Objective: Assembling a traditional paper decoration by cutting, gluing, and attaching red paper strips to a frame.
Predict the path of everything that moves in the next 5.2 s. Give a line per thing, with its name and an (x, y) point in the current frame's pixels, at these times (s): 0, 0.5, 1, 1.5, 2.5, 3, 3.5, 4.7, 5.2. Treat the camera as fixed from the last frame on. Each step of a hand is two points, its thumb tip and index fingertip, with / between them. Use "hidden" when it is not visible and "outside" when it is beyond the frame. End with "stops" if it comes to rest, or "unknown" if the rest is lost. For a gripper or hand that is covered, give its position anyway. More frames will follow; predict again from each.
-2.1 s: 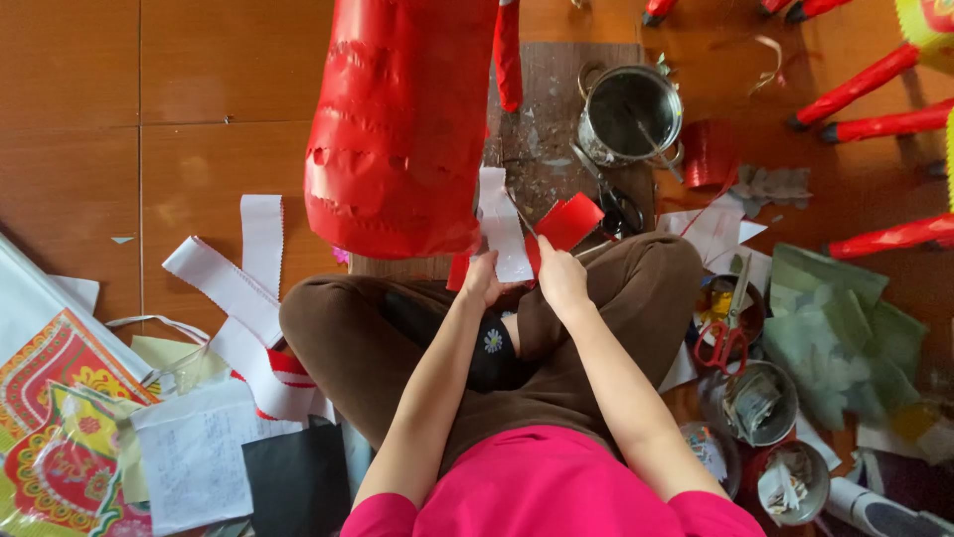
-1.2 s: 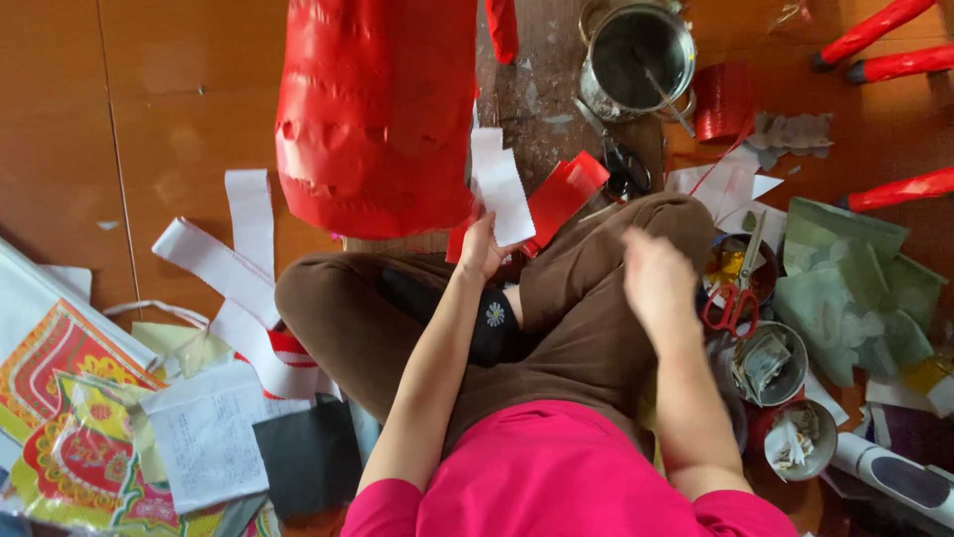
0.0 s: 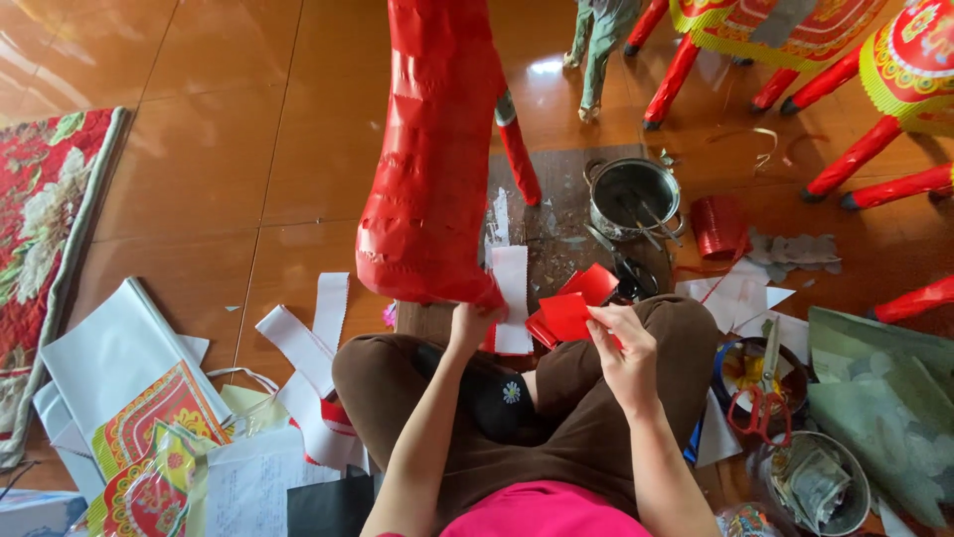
red paper strip with white back: (563, 316) (533, 339) (443, 214) outside (393, 23) (399, 27) (392, 12) hidden hidden
left hand: (509, 311)/(496, 313) (510, 394)/(514, 363) (366, 220)/(362, 208) outside outside outside outside (400, 314)/(401, 313) (432, 345)/(432, 340)
right hand: (586, 320)/(584, 315) (552, 339)/(539, 321) (511, 218)/(513, 214) outside outside/(442, 4) outside outside (476, 365)/(475, 333) (500, 343)/(498, 318)

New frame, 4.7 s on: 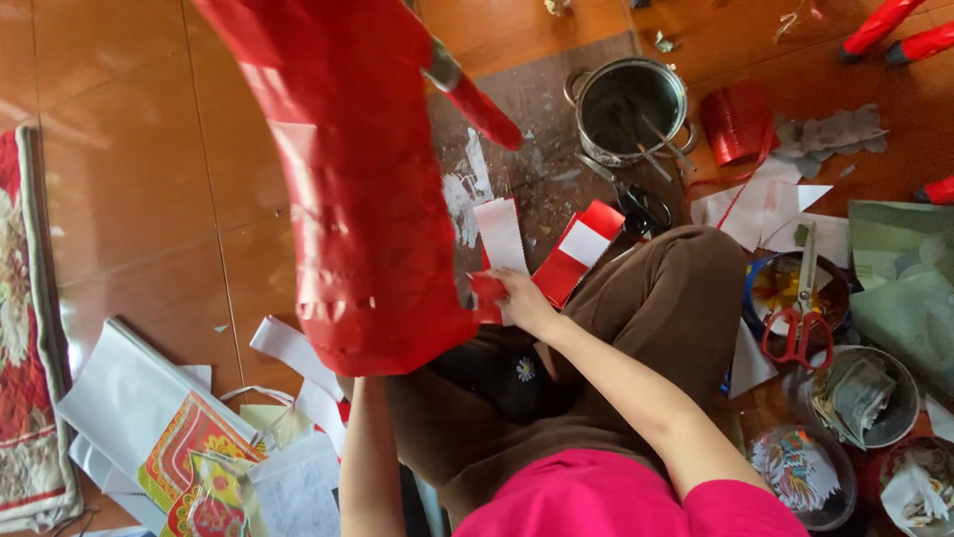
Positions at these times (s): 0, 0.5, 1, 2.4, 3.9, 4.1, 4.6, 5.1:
thin glue stick: (644, 152) (644, 152) (644, 152) (647, 106) (587, 136) (552, 205) (542, 236) (562, 290)
red paper strip with white back: (584, 242) (584, 242) (572, 232) (549, 240) (544, 244) (547, 244) (542, 253) (539, 246)
left hand: (389, 287)/(390, 281) (436, 304)/(434, 297) (563, 265)/(567, 254) (545, 254)/(544, 252) (545, 255)/(533, 242) (543, 251)/(529, 250) (543, 260)/(537, 260) (527, 247)/(537, 248)
right hand: (490, 305)/(481, 270) (511, 278)/(502, 248) (584, 226)/(583, 221) (649, 142)/(642, 119) (617, 187)/(605, 180) (599, 240)/(587, 222) (590, 273)/(572, 256) (619, 326)/(600, 307)

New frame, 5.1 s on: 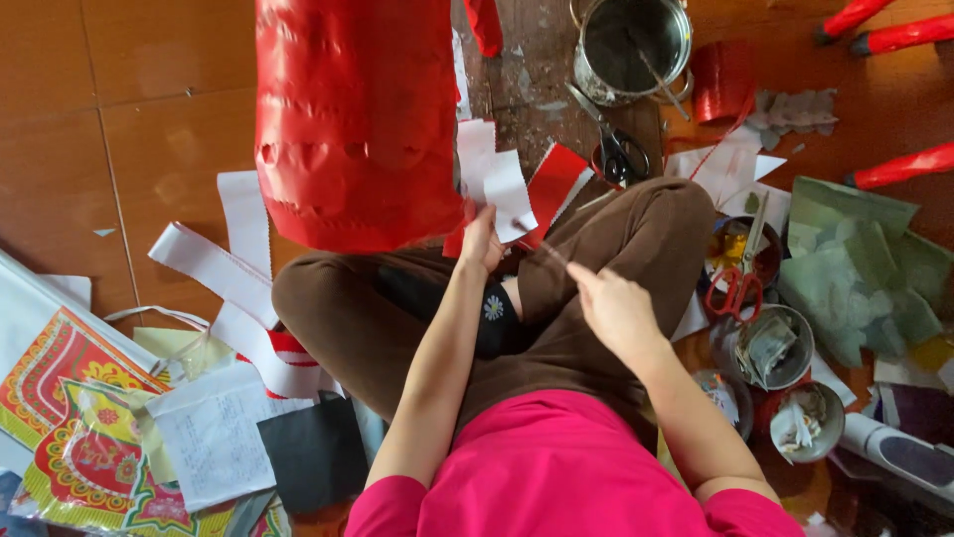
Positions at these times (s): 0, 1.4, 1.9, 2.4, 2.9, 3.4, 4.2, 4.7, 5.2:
thin glue stick: (546, 248) (538, 191) (654, 86) (711, 85) stops
red paper strip with white back: (508, 195) (504, 200) (503, 193) (591, 180) (572, 172) (559, 253) hidden hidden hidden
left hand: (488, 194)/(495, 196) (492, 207)/(491, 207) (495, 201)/(491, 198) (482, 216)/(469, 217) (477, 217)/(463, 222) (568, 376)/(576, 324) unknown
right hand: (586, 287)/(568, 267) (549, 227)/(536, 210) (646, 119)/(643, 104) (596, 178)/(605, 174) (580, 182)/(585, 176) (574, 276)/(573, 255) outside unknown

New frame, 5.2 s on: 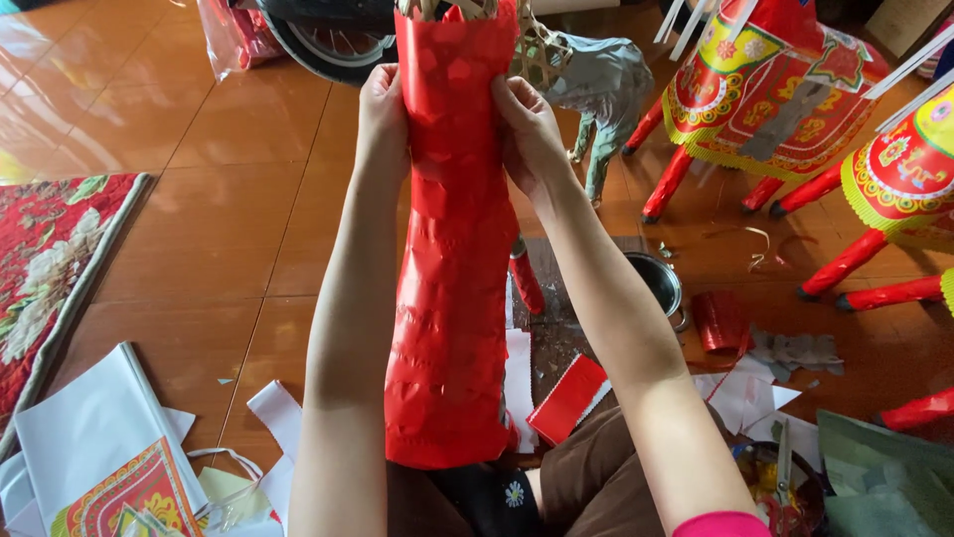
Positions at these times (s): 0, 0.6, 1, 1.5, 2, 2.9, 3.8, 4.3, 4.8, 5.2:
red paper horse on a bamboo frame: (455, 239) (455, 239) (455, 239) (455, 239) (481, 264) (513, 201) (513, 204) (492, 246) stops
left hand: (407, 62)/(416, 74) (381, 25)/(417, 22) (379, 68)/(446, 79) (364, 189)/(397, 183) (474, 509)/(473, 498) (501, 363)/(491, 327) (473, 338)/(462, 318) (448, 367)/(446, 335) (517, 427)/(501, 405) (519, 435)/(516, 428)
right hand: (499, 81)/(496, 92) (516, 37)/(542, 6) (520, 107)/(522, 71) (531, 192)/(529, 186) (520, 290)/(516, 237) (467, 307)/(492, 280) (538, 321)/(550, 297) (561, 360)/(569, 325) (556, 439)/(563, 441) (598, 378)/(601, 381)

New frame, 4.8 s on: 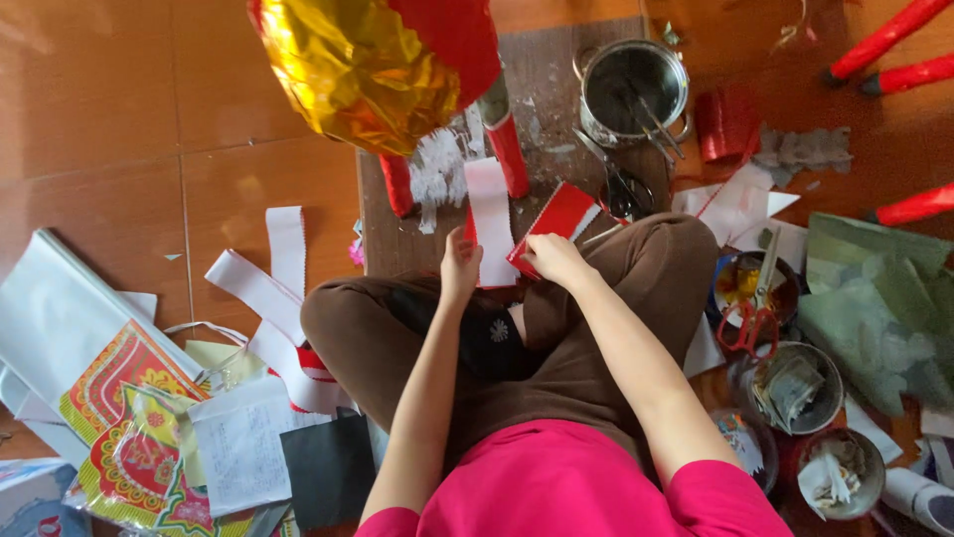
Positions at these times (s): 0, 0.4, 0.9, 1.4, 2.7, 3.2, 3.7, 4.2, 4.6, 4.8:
thin glue stick: (651, 137) (651, 137) (635, 111) (600, 143) (465, 222) (488, 285) (473, 201) (481, 196) (487, 216) (510, 267)
red paper strip with white back: (490, 221) (490, 221) (488, 222) (493, 229) (443, 232) (443, 222) (459, 219) stops
left hand: (482, 251)/(464, 230) (485, 257)/(482, 250) (493, 254)/(472, 247) (481, 259)/(469, 255) (479, 254)/(481, 250) (479, 241)/(480, 241) (480, 240)/(486, 242) (478, 240)/(480, 241) (476, 236)/(483, 234) (477, 233)/(483, 232)
right hand: (523, 259)/(530, 259) (567, 189)/(570, 192) (626, 160)/(624, 141) (604, 188)/(604, 177) (493, 248)/(488, 240) (533, 307)/(525, 298) (514, 238)/(504, 221) (504, 238)/(492, 212) (531, 257)/(516, 234) (555, 307)/(538, 289)

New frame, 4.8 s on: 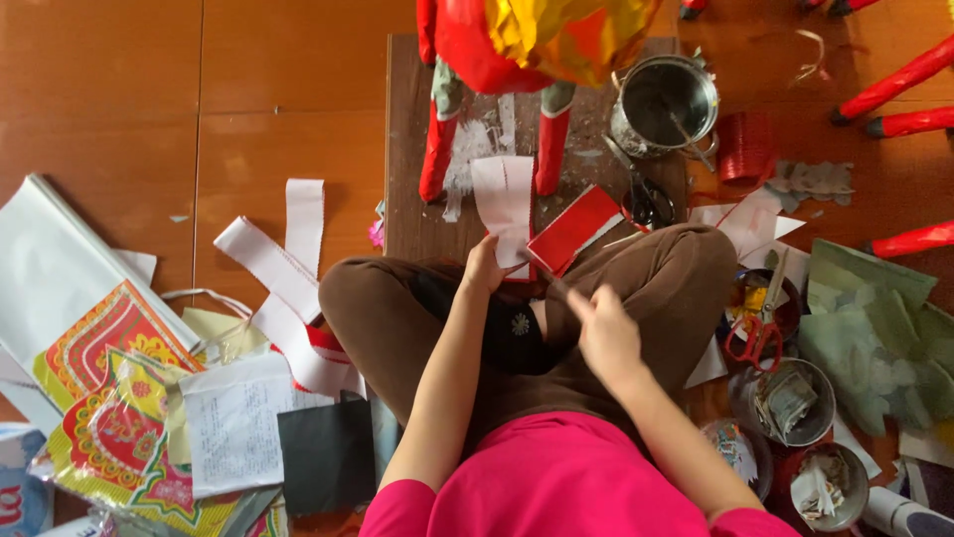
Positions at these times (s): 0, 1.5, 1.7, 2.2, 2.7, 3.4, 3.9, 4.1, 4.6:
thin glue stick: (543, 268) hidden hidden (777, 178) stops
red paper strip with white back: (505, 212) (562, 229) (589, 221) hidden outside outside outside outside hidden
left hand: (498, 230)/(500, 231) (472, 235)/(468, 230) (403, 228)/(405, 227) unknown
right hand: (583, 314)/(566, 294) (666, 243)/(673, 235) (831, 220)/(797, 199) unknown

